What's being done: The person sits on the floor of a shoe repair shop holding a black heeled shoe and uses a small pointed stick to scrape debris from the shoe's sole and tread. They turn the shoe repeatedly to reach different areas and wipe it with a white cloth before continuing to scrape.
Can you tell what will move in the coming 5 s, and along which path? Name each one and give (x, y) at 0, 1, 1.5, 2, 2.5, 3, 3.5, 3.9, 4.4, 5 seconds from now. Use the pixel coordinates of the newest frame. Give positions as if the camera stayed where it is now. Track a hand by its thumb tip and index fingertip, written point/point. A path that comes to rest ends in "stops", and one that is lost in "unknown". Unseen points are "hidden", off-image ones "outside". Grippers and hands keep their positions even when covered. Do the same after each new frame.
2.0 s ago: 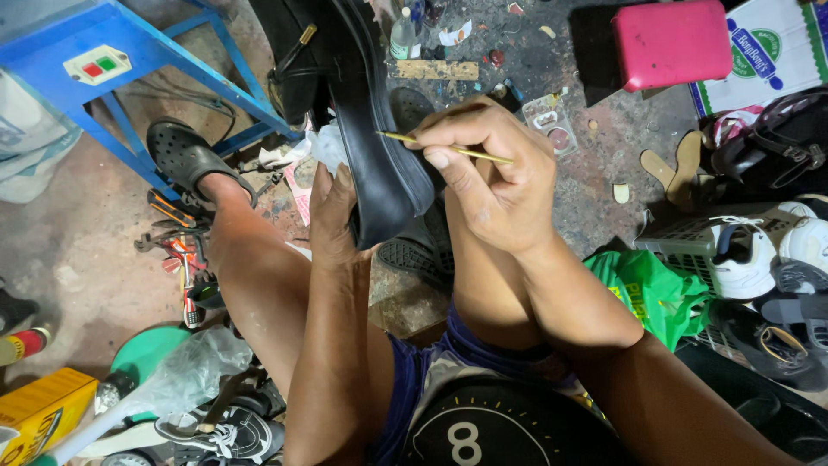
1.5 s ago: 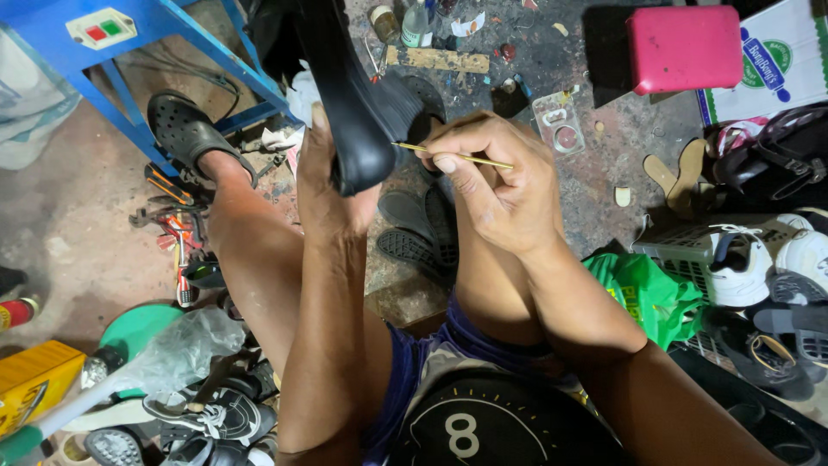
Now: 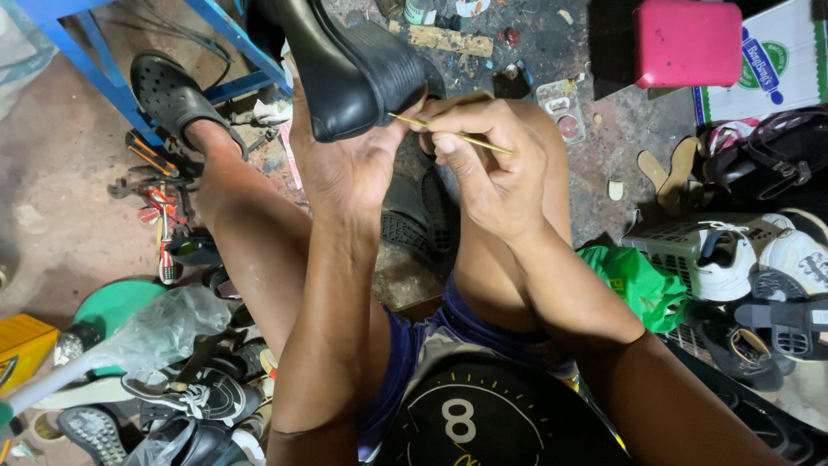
black loafer upper with white stuffing: (323, 67) (339, 80) (349, 85) (383, 53) (518, 131) (446, 236) (430, 242) (439, 247) (440, 241) (435, 232)
black block-heeled sole: (382, 65) (398, 73) (411, 75) (444, 85) (517, 63) (456, 196) (440, 206) (448, 205) (447, 204) (437, 193)
thin pointed wooden stick: (450, 133) (442, 137) (466, 125) (546, 97) (635, 65) (601, 130) (570, 191) (523, 204) (533, 205) (563, 195)
left hand: (296, 77)/(341, 50) (302, 84)/(342, 52) (313, 86)/(358, 52) (387, 112)/(386, 63) (465, 192)/(460, 70) (406, 279)/(404, 196) (387, 251)/(409, 195) (391, 240)/(416, 195) (392, 256)/(414, 197) (392, 278)/(396, 191)
right hand: (436, 141)/(434, 131) (426, 137)/(423, 130) (458, 123)/(456, 122) (576, 47)/(541, 11) (569, 116)/(597, 57) (541, 209)/(553, 169) (585, 200)/(559, 183) (524, 203)/(522, 201) (528, 205)/(529, 203) (570, 191)/(565, 195)

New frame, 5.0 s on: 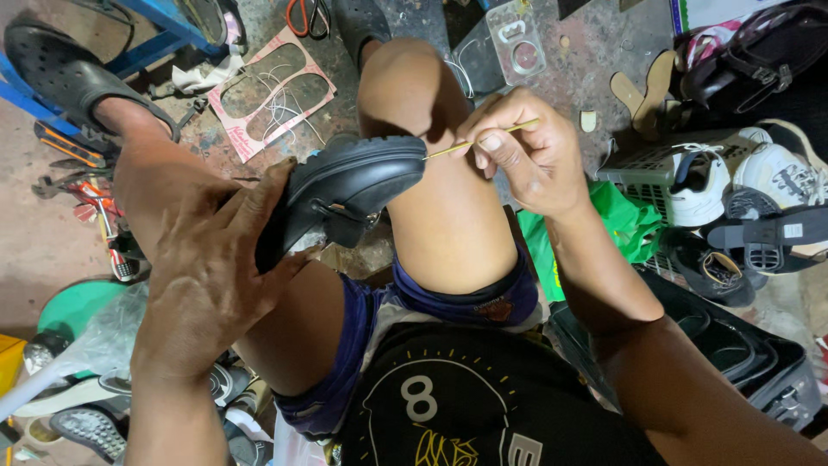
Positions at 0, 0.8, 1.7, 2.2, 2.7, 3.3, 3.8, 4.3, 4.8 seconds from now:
black loafer upper with white stuffing: (343, 201) (331, 215) (332, 181) (278, 183) (275, 217) (268, 213) (269, 217) (293, 219) (294, 222)
black block-heeled sole: (336, 155) (341, 177) (292, 132) (259, 109) (251, 153) (267, 155) (275, 161) (311, 172) (315, 174)
thin pointed wooden stick: (481, 140) (525, 120) hidden hidden hidden hidden (450, 230) (434, 224) (422, 236)
left hand: (304, 258)/(282, 160) (294, 273)/(281, 170) (309, 230)/(145, 74) (236, 246)/(121, 91) (99, 272)/(174, 152) (136, 237)/(184, 157) (126, 212)/(192, 114) (181, 208)/(243, 122) (195, 217)/(251, 126)
right hand: (488, 134)/(485, 139) (515, 128)/(489, 115) (418, 227)/(435, 176) (388, 248)/(397, 198) (358, 279)/(375, 227) (356, 305)/(381, 233) (503, 202)/(448, 221) (437, 224)/(434, 220) (414, 235)/(420, 230)

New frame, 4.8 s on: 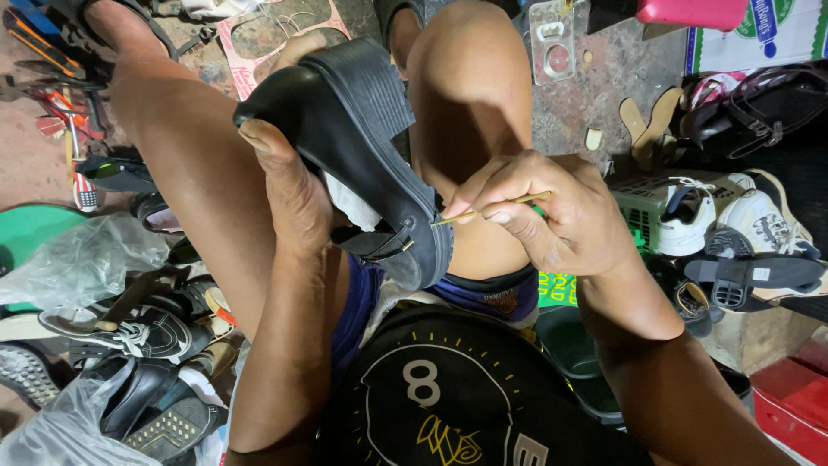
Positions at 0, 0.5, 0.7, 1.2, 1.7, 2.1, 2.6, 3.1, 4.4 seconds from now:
black loafer upper with white stuffing: (347, 171) (357, 175) (361, 176) (376, 185) (385, 191) (390, 190) (464, 221) (487, 223) (466, 209)
black block-heeled sole: (382, 123) (393, 127) (402, 134) (419, 137) (431, 146) (434, 145) (468, 161) (484, 179) (462, 150)
thin pointed wooden stick: (492, 210) (482, 188) (477, 181) (480, 159) (496, 147) (507, 139) (605, 129) (548, 183) (554, 167)
left hand: (254, 140)/(314, 56) (270, 150)/(336, 62) (285, 157)/(352, 66) (316, 176)/(375, 81) (339, 201)/(396, 101) (364, 227)/(406, 115) (489, 251)/(462, 117) (482, 230)/(499, 129) (496, 244)/(443, 88)
right hand: (485, 206)/(489, 203) (472, 188)/(475, 183) (467, 180)/(470, 174) (473, 153)/(472, 150) (493, 137)/(488, 131) (513, 125)/(511, 116) (634, 124)/(612, 112) (545, 175)/(548, 178) (558, 158)/(560, 160)

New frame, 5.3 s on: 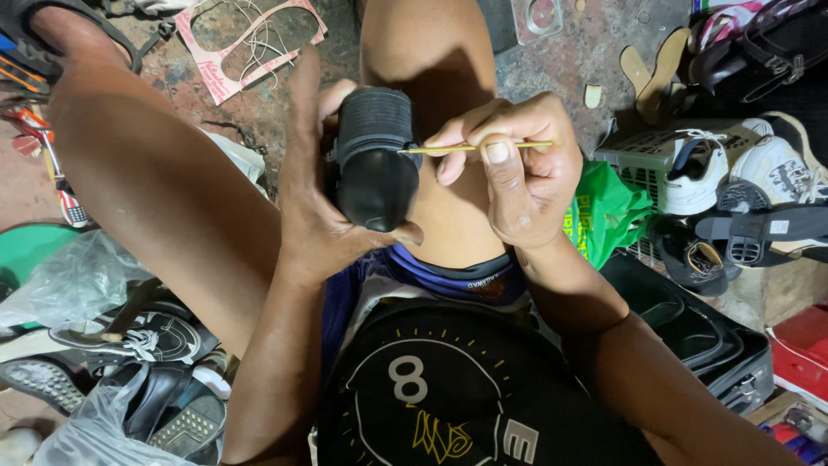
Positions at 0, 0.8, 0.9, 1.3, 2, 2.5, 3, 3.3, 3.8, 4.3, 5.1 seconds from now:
black loafer upper with white stuffing: (378, 188) (329, 198) (323, 203) (306, 210) (296, 188) (268, 185) (315, 207) (329, 210) (365, 203) (582, 77) (486, 119)
black block-heeled sole: (376, 123) (364, 150) (357, 151) (341, 156) (379, 149) (383, 156) (389, 185) (390, 182) (401, 171) (506, 173) hidden
thin pointed wooden stick: (476, 148) (520, 116) (506, 103) hidden hidden hidden hidden hidden hidden hidden hidden
left hand: (427, 252)/(306, 71) (254, 220)/(281, 39) (206, 196)/(294, 47) (176, 180)/(287, 84) (240, 143)/(221, 95) (167, 133)/(194, 105) (265, 132)/(250, 107) (287, 130)/(255, 104) (292, 109)/(316, 74) (181, 137)/(73, 117) (198, 92)/(149, 65)
right hand: (494, 145)/(487, 132) (566, 98)/(532, 101) (558, 79)/(521, 93) (385, 171)/(370, 182) (374, 141)/(355, 156) (400, 104)/(352, 142) (367, 149)/(346, 154) (369, 145)/(348, 150) (368, 228)/(351, 186) (623, 79)/outside (481, 115)/(480, 104)

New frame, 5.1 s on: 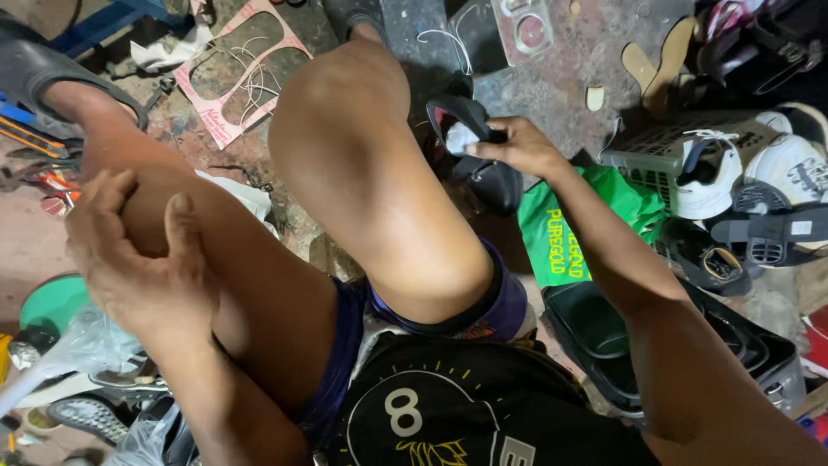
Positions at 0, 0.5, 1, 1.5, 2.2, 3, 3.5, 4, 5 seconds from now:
black loafer upper with white stuffing: (475, 153) (450, 108) (425, 65) (415, 50) hidden hidden hidden hidden hidden
black block-heeled sole: hidden hidden hidden hidden hidden hidden (373, 142) (389, 152) outside
left hand: (183, 203)/(136, 187) (153, 229)/(113, 209) (150, 223)/(115, 214) (157, 220)/(120, 211) (155, 212)/(115, 195) unknown
right hand: (469, 151)/(468, 136) (430, 97)/(444, 96) (413, 61)/(436, 56) (411, 33)/(428, 16) (446, 133)/(453, 140) (491, 174)/(492, 187) (488, 189)/(487, 204) (489, 184)/(486, 202) outside

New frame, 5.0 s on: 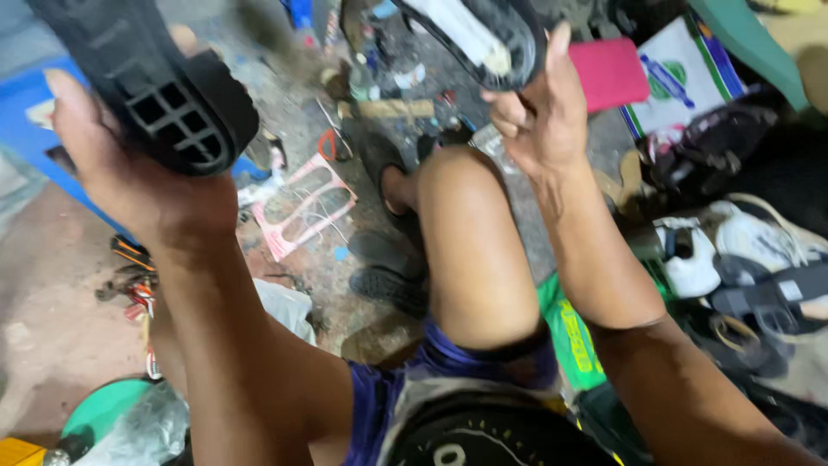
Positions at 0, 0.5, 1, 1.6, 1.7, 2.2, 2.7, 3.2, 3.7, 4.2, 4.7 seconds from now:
black loafer upper with red-labelled insole: (472, 32) (286, 45) (222, 82) (192, 108) (192, 114) (197, 115) (202, 124) (199, 127) (226, 116) (217, 168) (236, 186)
black block-heeled sole: (142, 71) (57, 124) (156, 118) (163, 144) (167, 146) (195, 152) (199, 163) (209, 165) (162, 150) (145, 172) (205, 177)
left hand: (70, 111)/(160, 73) (60, 181)/(118, 120) (196, 140)/(168, 103) (182, 136)/(159, 102) (190, 138)/(160, 104) (167, 128)/(164, 101) (172, 129)/(159, 103) (177, 141)/(169, 112) (203, 166)/(195, 123) (89, 222)/(93, 127) (103, 240)/(126, 154)
right hand: (568, 40)/(505, 68) (376, 76)/(348, 53) (263, 139)/(301, 139) (257, 163)/(284, 155) (255, 168)/(281, 156) (240, 164)/(275, 159) (232, 171)/(255, 161) (239, 146)/(251, 118) (292, 140)/(281, 172) (309, 155)/(273, 112) (326, 156)/(292, 77)

